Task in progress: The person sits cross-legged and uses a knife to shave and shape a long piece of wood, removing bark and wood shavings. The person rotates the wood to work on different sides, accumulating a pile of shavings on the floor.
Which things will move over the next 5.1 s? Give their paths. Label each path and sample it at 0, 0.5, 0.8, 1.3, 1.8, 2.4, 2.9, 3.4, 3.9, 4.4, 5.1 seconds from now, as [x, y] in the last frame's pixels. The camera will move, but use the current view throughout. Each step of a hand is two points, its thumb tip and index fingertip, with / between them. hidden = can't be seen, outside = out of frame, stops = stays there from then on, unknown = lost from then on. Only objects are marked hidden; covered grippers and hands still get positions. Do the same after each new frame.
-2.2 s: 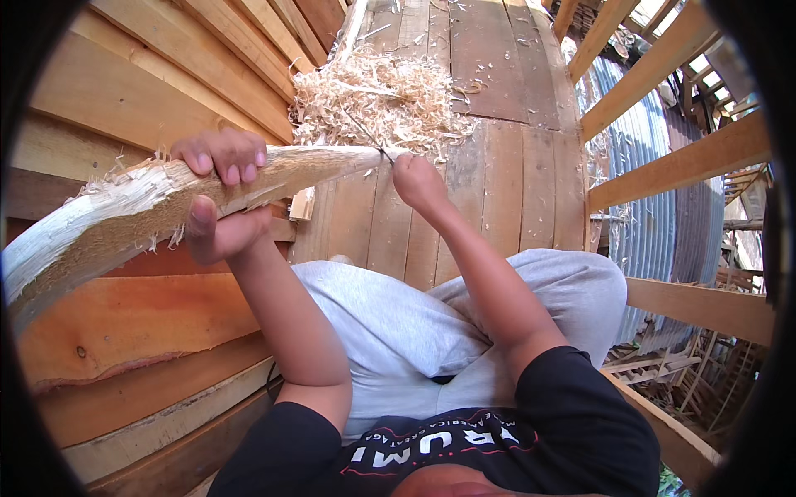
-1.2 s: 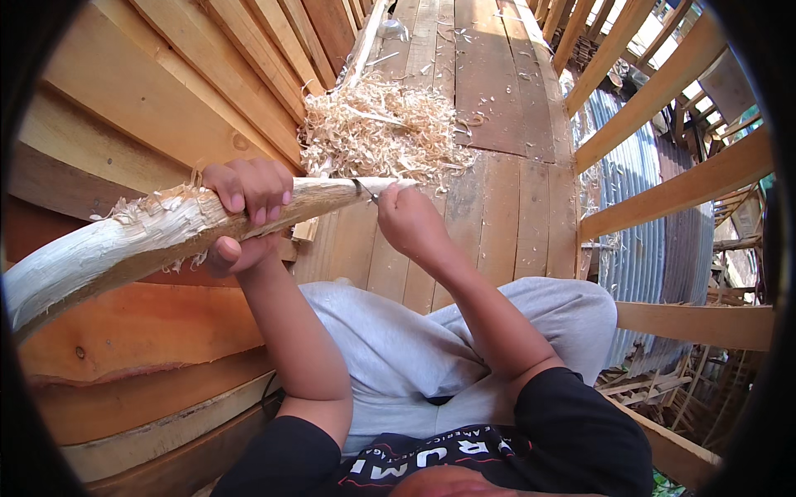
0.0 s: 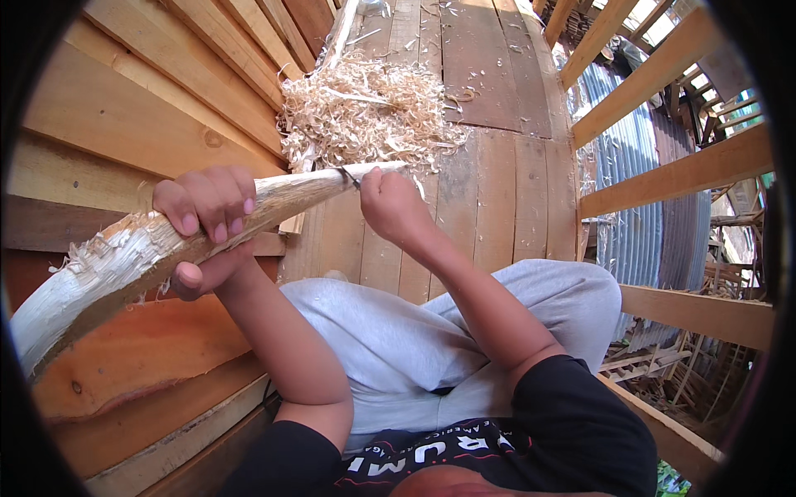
long tapered wooden stick: [174, 239] [177, 213] [186, 213] [179, 239] [172, 221] [177, 236] [158, 233] [157, 253] [142, 199] [146, 183] [147, 195]
knife with dark handle: [348, 176] [384, 161] [389, 161] [360, 172] [387, 159] [349, 163] [403, 163] [356, 169] [396, 163] [374, 161] [346, 163]
left hand: [187, 285]/[185, 228] [182, 255]/[177, 200] [191, 264]/[184, 203] [193, 277]/[183, 218] [179, 266]/[176, 210] [182, 271]/[177, 215] [183, 257]/[181, 207] [183, 266]/[172, 210] [161, 222]/[178, 156] [149, 207]/[175, 147] [172, 147]/[163, 158]
right hand: [374, 170]/[379, 202] [398, 166]/[398, 187] [397, 159]/[395, 189] [387, 167]/[391, 192] [399, 170]/[401, 193] [390, 169]/[393, 189] [413, 176]/[420, 190] [375, 167]/[379, 187] [405, 167]/[408, 185] [380, 169]/[386, 187] [356, 177]/[366, 192]

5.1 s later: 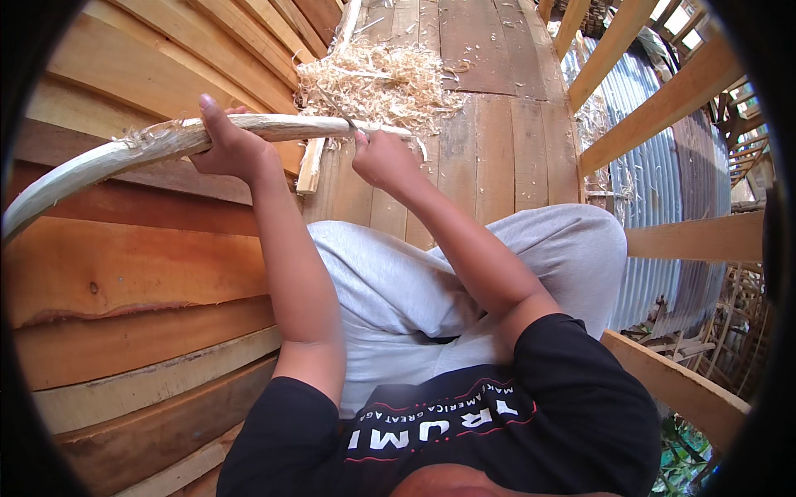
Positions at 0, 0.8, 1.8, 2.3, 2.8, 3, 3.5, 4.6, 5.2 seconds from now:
knife with dark handle: [352, 125] [345, 122] [361, 119] [359, 123] [360, 122] [317, 132] [362, 121] [346, 130] [374, 119]
right hand: [360, 135]/[371, 151] [354, 134]/[364, 153] [370, 126]/[377, 147] [366, 130]/[374, 147] [368, 131]/[379, 155] [336, 144]/[355, 165] [362, 133]/[377, 156] [364, 138]/[379, 160] [380, 133]/[392, 155]

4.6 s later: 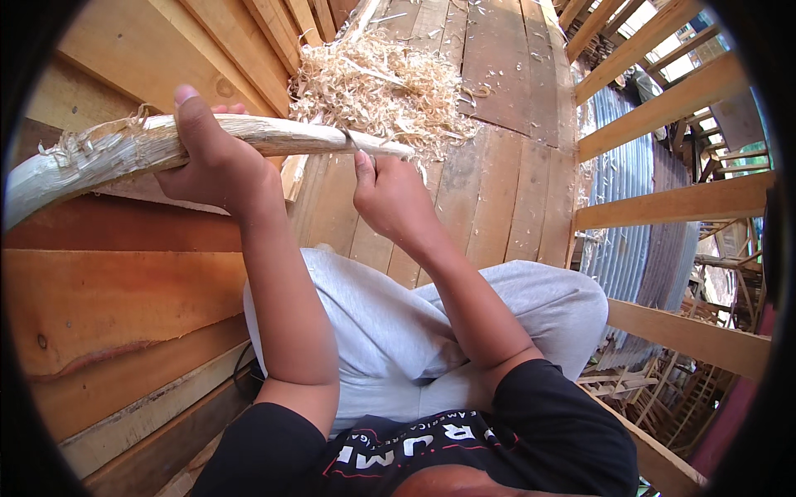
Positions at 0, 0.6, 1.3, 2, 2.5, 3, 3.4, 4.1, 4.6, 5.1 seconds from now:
long tapered wooden stick: [149, 143] [157, 133] [155, 125] [159, 125] [162, 119] [155, 129] [151, 131] [153, 126] [155, 123] [98, 179]
knife with dark handle: [350, 139] [382, 131] [372, 136] [390, 146] [406, 118] [388, 120] [384, 134] [396, 146] [460, 110] [458, 145]
left hand: [190, 90]/[176, 98] [190, 80]/[174, 92] [195, 77]/[184, 84] [197, 76]/[183, 85] [200, 72]/[185, 80] [195, 75]/[191, 87] [192, 74]/[182, 93] [190, 73]/[181, 81] [190, 73]/[179, 79] [116, 108]/[139, 133]
right hand: [370, 155]/[380, 181] [388, 150]/[393, 176] [394, 160]/[405, 183] [405, 164]/[417, 197] [417, 137]/[412, 151] [390, 138]/[392, 170] [388, 140]/[399, 167] [395, 139]/[409, 163] [440, 126]/[458, 154] [475, 163]/[477, 153]

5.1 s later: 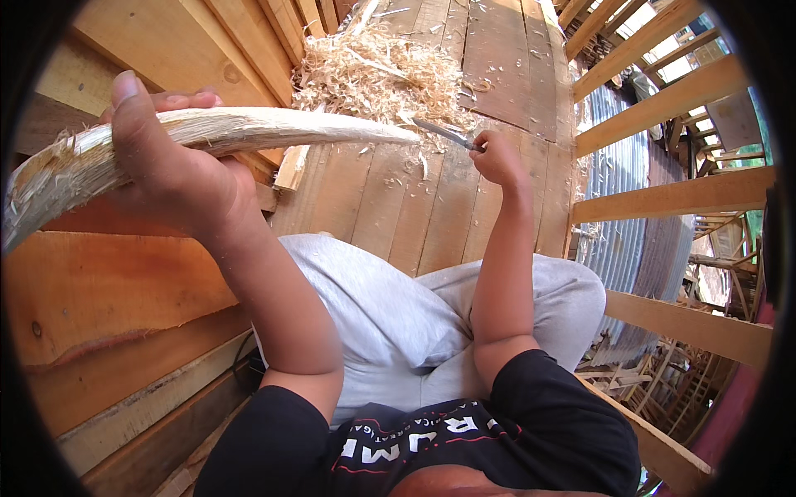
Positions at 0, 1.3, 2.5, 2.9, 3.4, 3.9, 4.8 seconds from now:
long tapered wooden stick: [106, 155] [69, 192] [59, 213] [58, 214] [59, 211] [68, 193] [147, 93]
knife with dark handle: [456, 139] [472, 150] [420, 213] [427, 197] [406, 188] [404, 150] [363, 142]
left hand: [131, 83]/[151, 112] [95, 117]/[109, 138] [74, 138]/[104, 173] [75, 141]/[105, 176] [79, 137]/[107, 164] [100, 123]/[126, 147] [196, 44]/[179, 58]
right hand: [473, 157]/[475, 148] [489, 172]/[493, 160] [445, 204]/[439, 190] [453, 199]/[446, 183] [431, 186]/[428, 173] [425, 165]/[425, 156] [387, 149]/[379, 177]

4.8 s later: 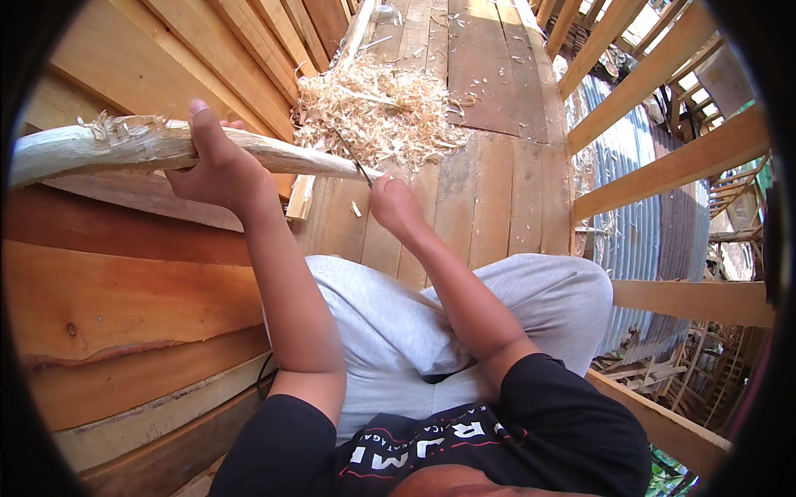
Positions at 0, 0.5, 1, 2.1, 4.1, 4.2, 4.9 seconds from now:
long tapered wooden stick: [165, 143] [203, 150] [230, 155] [229, 97] [243, 164] [241, 164] [233, 166]
knife with dark handle: [361, 169] [390, 178] [442, 177] [420, 158] [420, 159] [419, 159] [421, 166]
left hand: [198, 103]/[187, 113] [250, 108]/[237, 114] [283, 115]/[273, 121] [265, 96]/[229, 75] [287, 177]/[278, 148] [289, 179]/[279, 148] [274, 183]/[265, 154]
right hand: [382, 173]/[380, 199] [398, 177]/[405, 202] [448, 179]/[445, 198] [425, 176]/[428, 192] [436, 171]/[435, 189] stops

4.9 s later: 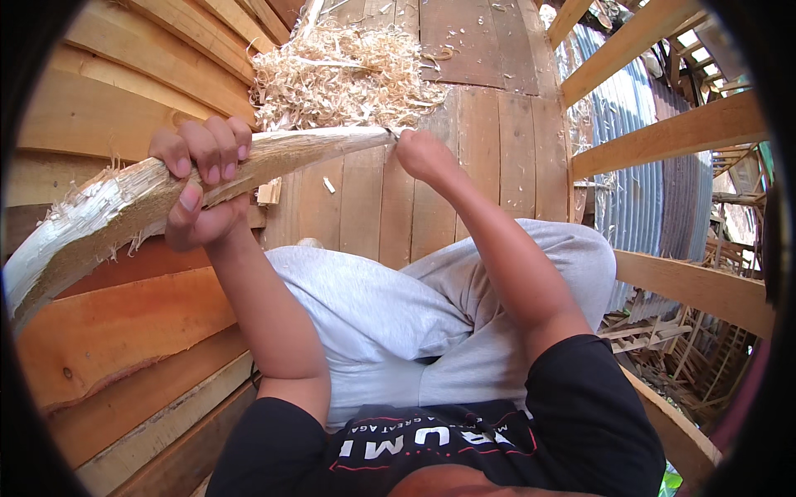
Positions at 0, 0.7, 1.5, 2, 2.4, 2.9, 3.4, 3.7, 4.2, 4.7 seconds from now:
long tapered wooden stick: [149, 196] [156, 198] [146, 199] [148, 207] [150, 205] [153, 195] [153, 193] [152, 190] [140, 173] [158, 154]
knife with dark handle: [391, 132] [381, 134] [373, 132] [346, 139] [349, 136] [380, 119] [382, 123] [371, 133] [362, 131] [366, 127]
left hand: [192, 202]/[181, 171] [206, 205]/[192, 172] [183, 203]/[173, 176] [193, 204]/[180, 176] [196, 208]/[182, 178] [201, 201]/[186, 172] [205, 202]/[190, 172] [197, 181]/[185, 137] [115, 209]/[78, 250] [183, 324]/[79, 303]
right hand: [407, 142]/[407, 151] [400, 138]/[404, 149] [387, 134]/[393, 152] [382, 137]/[392, 152] [382, 132]/[390, 149] [397, 132]/[404, 151] [399, 126]/[405, 143] [391, 128]/[400, 148] [362, 147]/[367, 120] [368, 149]/[373, 128]

